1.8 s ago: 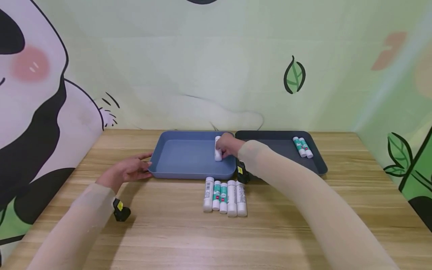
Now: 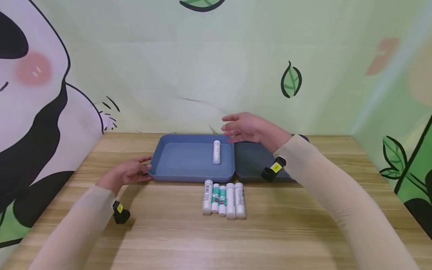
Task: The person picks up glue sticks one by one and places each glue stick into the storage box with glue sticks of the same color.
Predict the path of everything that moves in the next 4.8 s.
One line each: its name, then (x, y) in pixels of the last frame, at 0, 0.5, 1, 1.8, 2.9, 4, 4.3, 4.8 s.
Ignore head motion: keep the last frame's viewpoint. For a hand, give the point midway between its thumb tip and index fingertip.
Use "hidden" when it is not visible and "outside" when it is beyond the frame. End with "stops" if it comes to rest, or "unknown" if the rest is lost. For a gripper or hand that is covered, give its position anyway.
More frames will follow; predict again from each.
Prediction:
white glue stick: (240, 201) (240, 201) (240, 201) (240, 201) (240, 201) (240, 201) (240, 196) (238, 162)
right hand: (220, 125) (230, 147) (235, 170) (241, 189) (235, 190) (235, 189) (235, 184) (235, 153)

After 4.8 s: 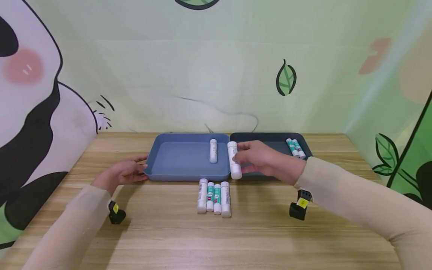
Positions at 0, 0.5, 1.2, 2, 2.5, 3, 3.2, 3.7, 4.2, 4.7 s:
white glue stick: (234, 160) (224, 138) (220, 142) (219, 147) (220, 149) (219, 150) (217, 151) (215, 151) (223, 150) (223, 150)
right hand: (231, 151) (222, 131) (218, 136) (216, 143) (218, 145) (216, 147) (215, 148) (214, 147) (218, 124) (231, 129)

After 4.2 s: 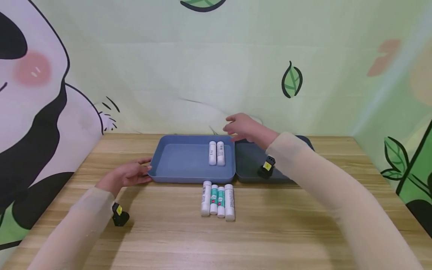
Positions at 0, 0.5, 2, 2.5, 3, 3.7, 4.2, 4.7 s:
right hand: (222, 126) (236, 131) (240, 177) (235, 183) (228, 189) stops

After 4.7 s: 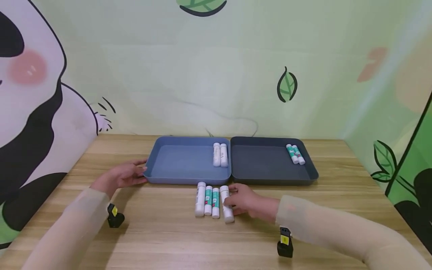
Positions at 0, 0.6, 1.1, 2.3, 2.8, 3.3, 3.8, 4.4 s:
white glue stick: (227, 204) (234, 173) (230, 141) (211, 149) (213, 152) stops
right hand: (223, 192) (230, 163) (226, 135) (208, 143) (210, 145) (209, 150) (210, 147) (224, 129)

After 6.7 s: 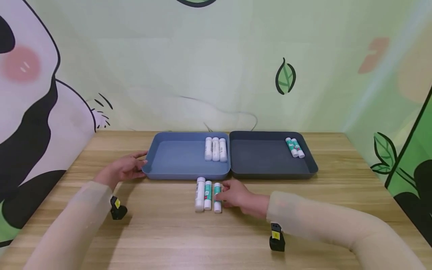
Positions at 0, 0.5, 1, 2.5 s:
green and white glue stick: (217, 198) (219, 197) (220, 196) (266, 130)
right hand: (217, 187) (216, 187) (217, 185) (254, 127)

